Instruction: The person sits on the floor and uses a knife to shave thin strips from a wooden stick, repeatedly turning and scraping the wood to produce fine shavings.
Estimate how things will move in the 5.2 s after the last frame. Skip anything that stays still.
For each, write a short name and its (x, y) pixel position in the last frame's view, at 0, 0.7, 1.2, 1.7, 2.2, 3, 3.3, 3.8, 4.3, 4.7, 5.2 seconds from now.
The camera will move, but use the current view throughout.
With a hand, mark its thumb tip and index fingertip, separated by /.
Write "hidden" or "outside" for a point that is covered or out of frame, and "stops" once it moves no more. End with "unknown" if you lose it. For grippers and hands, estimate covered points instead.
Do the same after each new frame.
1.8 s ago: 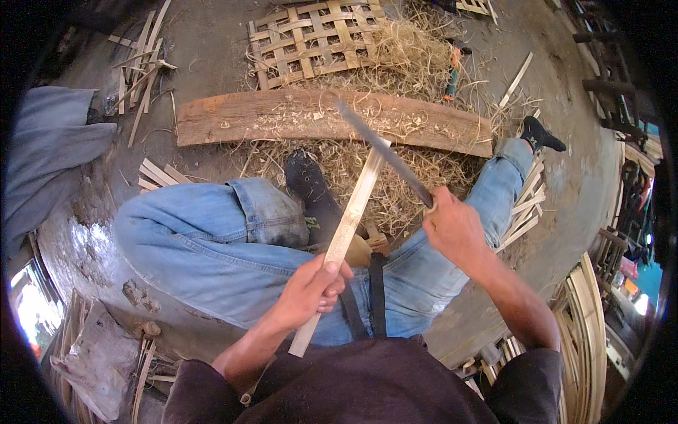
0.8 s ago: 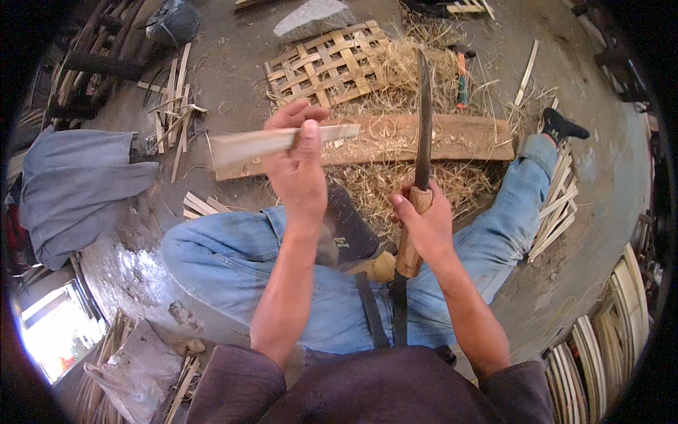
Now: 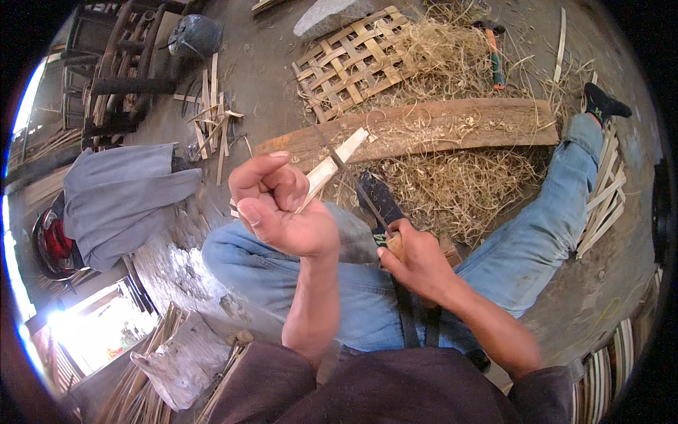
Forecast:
knife with wooden handle: (366, 198) (338, 187) (328, 179) (335, 159) (336, 162) (361, 145) (345, 145) (339, 140) (356, 149) (371, 143) (348, 160)
flat pale wooden stick: (315, 180) (322, 172) (317, 164) (335, 143) (347, 152) (382, 106) (349, 114) (350, 115) (370, 119) (399, 113) (386, 134)
left hand: (226, 206)/(272, 155) (206, 212)/(254, 174) (185, 167)/(240, 135) (196, 152)/(252, 124) (216, 133)/(266, 114) (227, 153)/(296, 69) (214, 76)/(284, 48) (221, 100)/(281, 100) (247, 78)/(315, 91) (291, 69)/(349, 83) (277, 113)/(325, 115)
right hand: (381, 252)/(393, 230) (367, 239)/(375, 221) (352, 232)/(364, 216) (354, 212)/(367, 198) (351, 220)/(366, 207) (366, 203)/(376, 184) (362, 198)/(375, 182) (365, 199)/(377, 185) (370, 208)/(387, 198) (386, 195)/(400, 181) (372, 223)/(386, 205)

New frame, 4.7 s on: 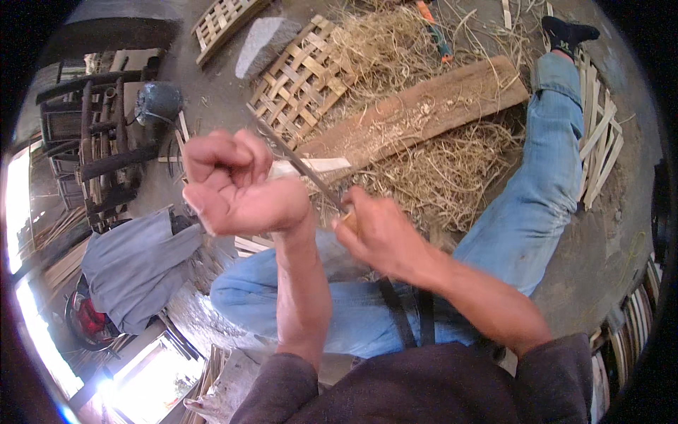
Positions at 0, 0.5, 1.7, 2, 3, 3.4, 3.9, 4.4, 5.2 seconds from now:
knife with wooden handle: (310, 175) (291, 200) (302, 169) (292, 181) (291, 160) (309, 167) (290, 174) (309, 169) (317, 163)
flat pale wooden stick: (282, 169) (285, 187) (278, 170) (278, 170) (278, 143) (277, 163) (287, 160) (285, 163) (285, 155)
left hand: (167, 194)/(235, 158) (177, 225)/(228, 192) (179, 183)/(231, 163) (162, 197)/(223, 167) (149, 163)/(200, 123) (179, 158)/(205, 131) (189, 177)/(205, 146) (208, 159)/(215, 136) (176, 157)/(203, 126)
right hand: (338, 220)/(350, 200) (329, 251)/(342, 228) (328, 217)/(346, 203) (324, 221)/(342, 212) (323, 213)/(342, 195) (334, 220)/(353, 208) (328, 227)/(345, 207) (335, 220)/(353, 206) (348, 212)/(363, 191)

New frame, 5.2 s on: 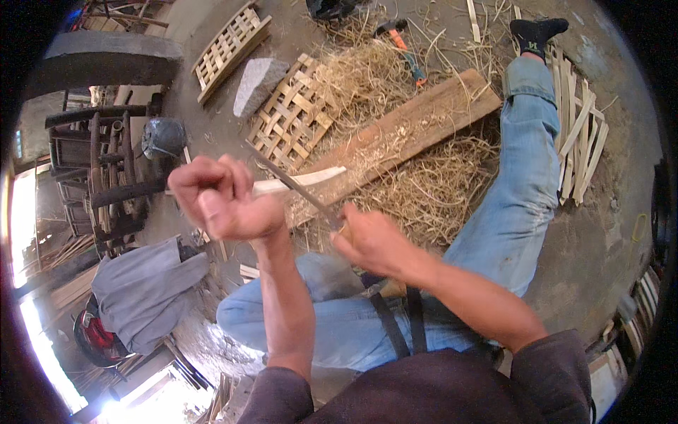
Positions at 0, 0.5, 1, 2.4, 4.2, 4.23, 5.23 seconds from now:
knife with wooden handle: (305, 194) (292, 202) (306, 210) (342, 208) (387, 135) (379, 120) (372, 238)
flat pale wooden stick: (268, 187) (270, 204) (274, 211) (267, 226) (325, 285) (327, 289) (333, 290)
left hand: (193, 187)/(211, 166) (192, 233)/(201, 215) (208, 245)/(212, 225) (192, 262)/(200, 246) (320, 300)/(346, 307) (319, 300)/(345, 308) (332, 306)/(342, 276)
right hand: (333, 234)/(347, 216) (315, 240)/(329, 230) (338, 241)/(347, 229) (352, 238)/(361, 231) (417, 196)/(415, 183) (420, 192)/(419, 177) (417, 229)/(413, 215)

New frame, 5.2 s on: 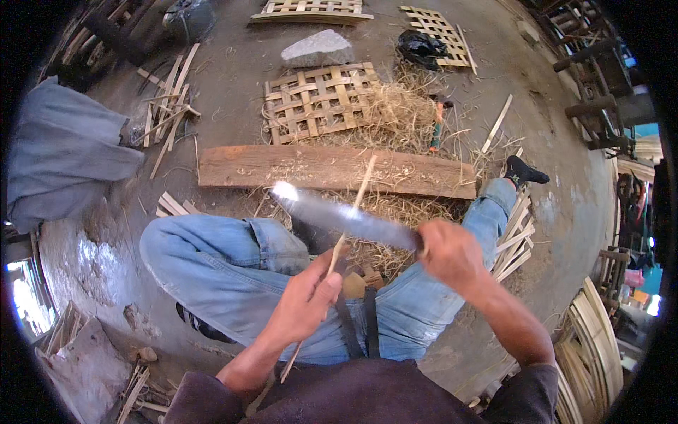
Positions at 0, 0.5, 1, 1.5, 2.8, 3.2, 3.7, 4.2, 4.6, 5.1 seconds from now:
knife with wooden handle: (379, 230) (343, 250) (412, 173) (366, 244) (367, 249) (420, 178) (407, 168) (401, 170) (400, 173) (401, 176)
flat pale wooden stick: (334, 260) (326, 258) (340, 263) (341, 257) (344, 256) (348, 257) (367, 246) (363, 248) (364, 252) (366, 254)
left hand: (337, 274)/(341, 250) (324, 266)/(338, 260) (343, 273)/(349, 264) (347, 258)/(348, 268) (336, 285)/(341, 292) (344, 274)/(357, 280) (349, 286)/(347, 267) (359, 295)/(348, 274) (349, 278)/(338, 275) (353, 291)/(339, 291)
right hand: (424, 239)/(429, 228) (401, 273)/(406, 261) (436, 225)/(441, 212) (415, 255)/(420, 246) (420, 252)/(424, 240) (405, 202)/(410, 196) (382, 193)/(385, 186) (376, 197)/(380, 191) (380, 203)/(383, 193) (383, 204)/(387, 191)

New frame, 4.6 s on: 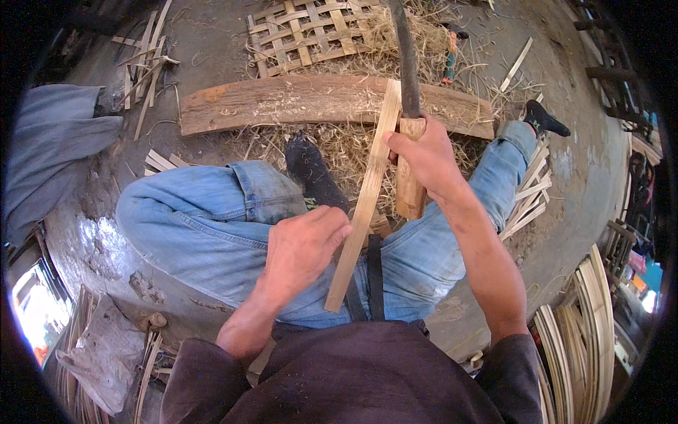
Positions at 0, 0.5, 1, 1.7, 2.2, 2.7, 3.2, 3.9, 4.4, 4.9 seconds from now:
knife with wooden handle: (410, 103) (412, 106) (418, 110) (410, 117) (406, 114) (451, 118) (433, 118) (444, 122) (446, 121) (376, 183)
flat pale wooden stick: (368, 196) (369, 199) (373, 201) (368, 211) (357, 205) (347, 218) (368, 218) (376, 223) (377, 225) (342, 198)
left hand: (348, 228)/(336, 225) (353, 243)/(337, 244) (340, 234)/(322, 234) (309, 238)/(298, 243) (352, 206)/(364, 206) (344, 225)/(344, 229) unknown
right hand: (386, 138)/(389, 126) (390, 139)/(395, 125) (394, 141)/(398, 127) (388, 150)/(394, 136) (386, 157)/(399, 141) (433, 147)/(441, 141) (399, 143)/(404, 140) (408, 149)/(414, 144) (409, 154)/(415, 144) (419, 205)/(434, 190)

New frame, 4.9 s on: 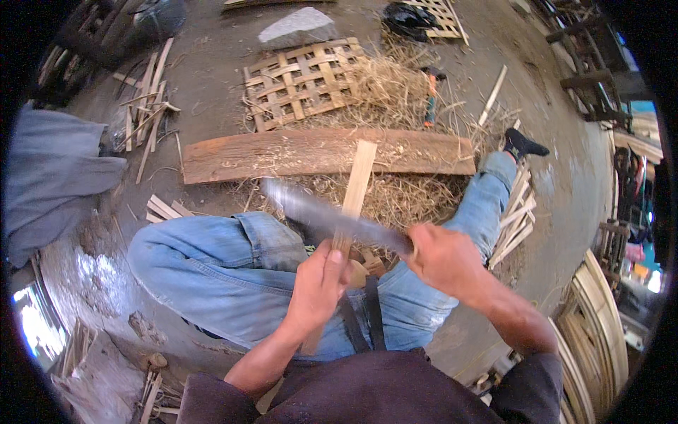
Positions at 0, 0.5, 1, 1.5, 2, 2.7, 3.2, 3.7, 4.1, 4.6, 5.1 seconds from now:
knife with wooden handle: (369, 230) (379, 231) (376, 236) (398, 189) (386, 182) (368, 240) (355, 235) (395, 182) (370, 241) (378, 223) (390, 214)
flat pale wooden stick: (340, 246) (342, 260) (343, 264) (340, 266) (336, 264) (331, 267) (327, 260) (336, 273) (337, 273) stops
left hand: (339, 250)/(350, 261) (337, 264)/(349, 275) (334, 272)/(345, 258) (334, 274)/(355, 276) (330, 263)/(339, 251) (327, 268)/(348, 281) (324, 265)/(343, 280) (330, 277)/(347, 271) (330, 273)/(354, 272) (336, 270)/(357, 277) (340, 274)/(358, 283)
right hand: (409, 246)/(420, 231) (427, 242)/(430, 230) (428, 242)/(429, 228) (433, 220)/(436, 213) (421, 230)/(425, 222) (418, 246)/(417, 233) (409, 256)/(408, 241) (431, 226)/(432, 215) (425, 241)/(423, 228) (422, 253)/(424, 238) (438, 236)/(440, 224)

